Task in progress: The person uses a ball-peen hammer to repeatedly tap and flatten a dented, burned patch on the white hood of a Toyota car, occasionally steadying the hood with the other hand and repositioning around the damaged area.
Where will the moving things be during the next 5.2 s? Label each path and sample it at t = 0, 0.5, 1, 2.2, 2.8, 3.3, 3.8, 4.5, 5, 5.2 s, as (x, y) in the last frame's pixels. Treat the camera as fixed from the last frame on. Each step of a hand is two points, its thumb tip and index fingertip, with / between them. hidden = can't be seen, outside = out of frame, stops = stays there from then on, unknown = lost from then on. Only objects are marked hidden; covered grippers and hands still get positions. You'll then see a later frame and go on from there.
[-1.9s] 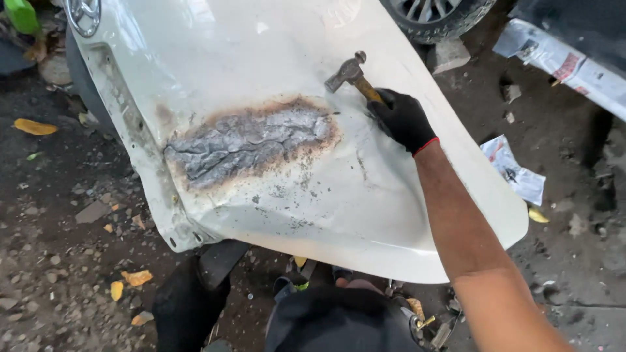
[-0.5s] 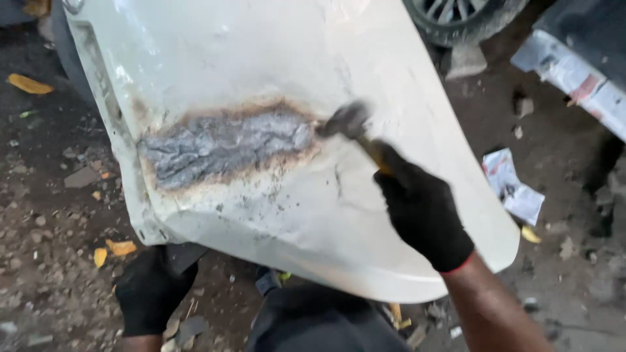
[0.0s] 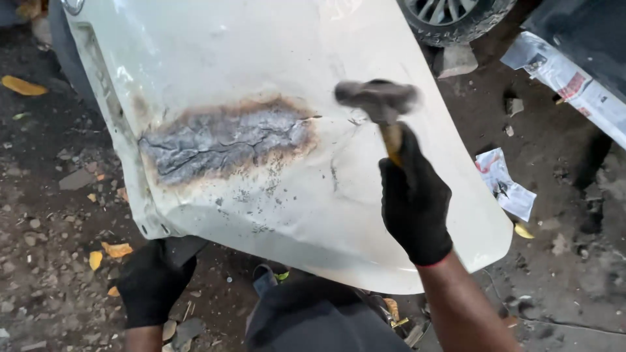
ball-peen hammer with yellow handle: (392, 140) (370, 152) (383, 147) (348, 143) (360, 134) (362, 148) (354, 149) (363, 142) (364, 173) (362, 187)
flat dark metal bar: (184, 248) (176, 257) (170, 262) (171, 259) (175, 267) (188, 266) (192, 266) (191, 259) (169, 250) (154, 255)
left hand: (192, 263)/(169, 255) (188, 270)/(163, 257) (183, 264)/(161, 256) (180, 267)/(154, 259) (189, 285)/(160, 284) (194, 280)/(175, 270) (208, 275)/(180, 272) (197, 272)/(172, 265) (176, 277)/(151, 259) (157, 277)/(138, 252)
right hand: (374, 168)/(383, 136) (386, 170)/(395, 139) (385, 166)/(392, 137) (363, 161)/(365, 131) (367, 159)/(368, 134) (368, 167)/(370, 141) (374, 165)/(376, 137) (375, 162)/(376, 137) (366, 195)/(374, 166) (363, 206)/(370, 179)

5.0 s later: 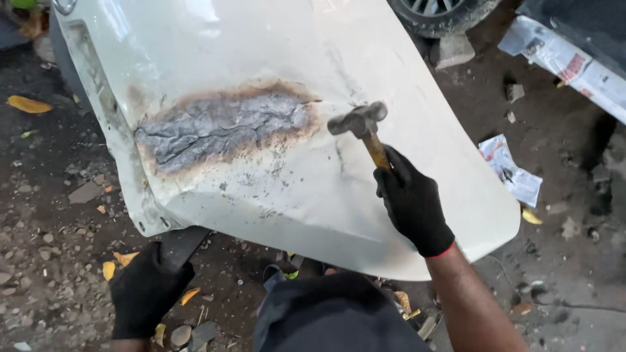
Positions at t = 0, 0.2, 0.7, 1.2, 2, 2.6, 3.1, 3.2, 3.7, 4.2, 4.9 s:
ball-peen hammer with yellow handle: (376, 152) (373, 167) (402, 153) (350, 148) (362, 150) (414, 166) (394, 168) (405, 168) (409, 164) (400, 159) (381, 170)
flat dark metal bar: (182, 245) (167, 251) (171, 248) (160, 242) (150, 245) (144, 255) (151, 250) (146, 244) (151, 235) (143, 219) (148, 216)
left hand: (190, 271)/(165, 256) (172, 273)/(151, 249) (174, 265)/(158, 241) (169, 258)/(153, 236) (160, 253)/(144, 241) (156, 262)/(139, 249) (153, 273)/(131, 246) (140, 276)/(125, 244) (149, 254)/(141, 226) (152, 230)/(143, 209) (158, 224)/(153, 196)
right hand: (379, 173)/(385, 144) (376, 185)/(381, 159) (387, 179)/(397, 142) (366, 173)/(375, 138) (372, 169)/(380, 136) (401, 193)/(410, 157) (392, 193)/(404, 167) (395, 190)/(412, 165) (396, 185)/(418, 161) (371, 191)/(399, 155) (375, 196)/(393, 166)

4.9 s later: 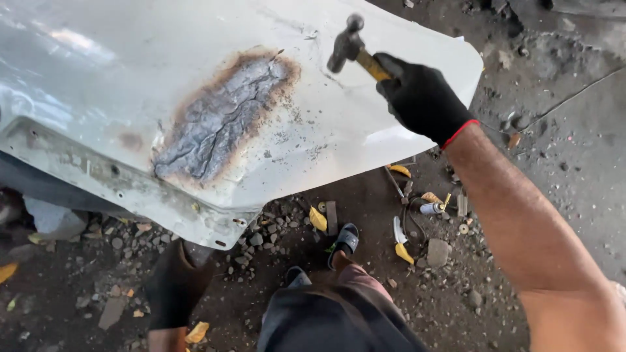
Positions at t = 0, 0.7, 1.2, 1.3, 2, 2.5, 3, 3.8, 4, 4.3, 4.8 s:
ball-peen hammer with yellow handle: (371, 66) (362, 68) (363, 75) (366, 62) (356, 72) (363, 39) (380, 54) (385, 92) (385, 94) (385, 88) (376, 46)
flat dark metal bar: (199, 253) (204, 251) (205, 248) (200, 256) (194, 264) (195, 263) (193, 261) (199, 264) (191, 270) (186, 265) (186, 266)
left hand: (212, 253)/(189, 235) (219, 256)/(194, 238) (218, 250)/(194, 234) (220, 253)/(196, 236) (217, 256)/(191, 238) (214, 258)/(191, 247) (213, 258)/(188, 244) (217, 265)/(192, 255) (213, 270)/(178, 255) (198, 284)/(164, 267) (197, 271)/(178, 266)
right hand: (381, 86)/(376, 58) (371, 89)/(369, 58) (372, 89)/(370, 61) (375, 81)/(377, 49) (367, 88)/(366, 57) (362, 75)/(364, 42) (376, 88)/(381, 55) (385, 111)/(383, 92) (387, 112)/(384, 92) (383, 109)/(384, 88) (378, 79)/(382, 38)

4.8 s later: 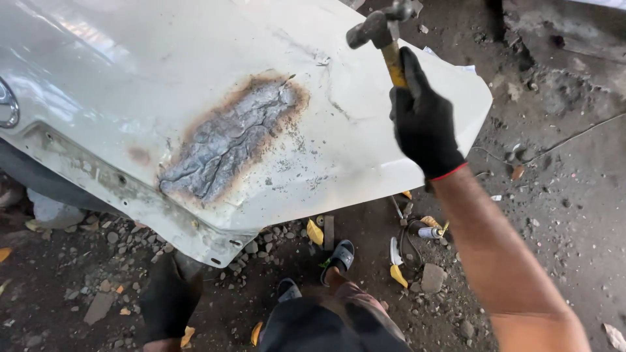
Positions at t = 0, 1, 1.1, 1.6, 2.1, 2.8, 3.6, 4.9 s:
ball-peen hammer with yellow handle: (394, 65) (380, 93) (421, 62) (368, 100) (347, 104) (352, 91) (412, 123) (381, 124)
left hand: (197, 271)/(179, 264) (196, 276)/(169, 265) (195, 278)/(170, 264) (197, 276)/(173, 260) (204, 280)/(183, 272) (205, 278)/(183, 271) (203, 308)/(184, 299) unknown
right hand: (393, 96)/(401, 56) (393, 109)/(390, 77) (411, 94)/(424, 57) (383, 116)/(386, 81) (362, 126)/(355, 95) (363, 109)/(362, 71) (428, 135)/(400, 133) (377, 139)/(376, 128)

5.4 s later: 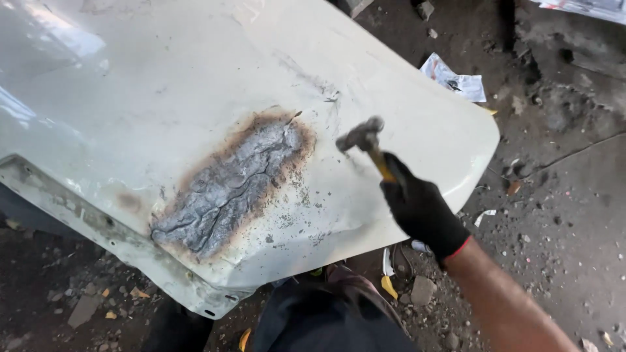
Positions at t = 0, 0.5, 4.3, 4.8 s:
ball-peen hammer with yellow handle: (381, 165) (412, 181) stops
right hand: (387, 186)/(389, 156) (409, 203)/(412, 172) (406, 191)/(403, 176) (406, 195)/(405, 181)

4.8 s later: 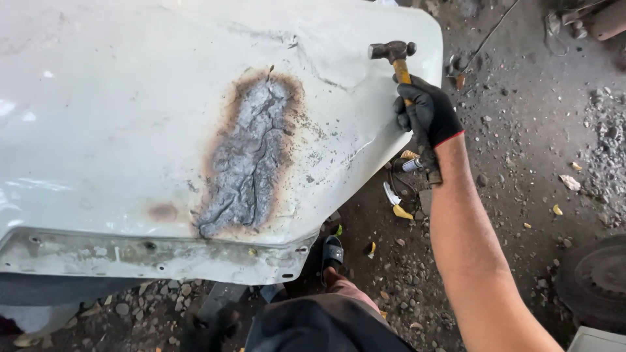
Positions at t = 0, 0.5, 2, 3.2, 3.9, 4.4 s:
ball-peen hammer with yellow handle: (403, 75) (401, 68) (412, 2) (396, 3) (427, 11) (417, 28)
flat dark metal bar: hidden (212, 295) (203, 279) (200, 285) (185, 293) (193, 294)
right hand: (403, 87)/(395, 78) (402, 81)/(393, 72) (410, 38)/(402, 3) (397, 38)/outside (429, 44)/(427, 6) (428, 39)/(425, 6)

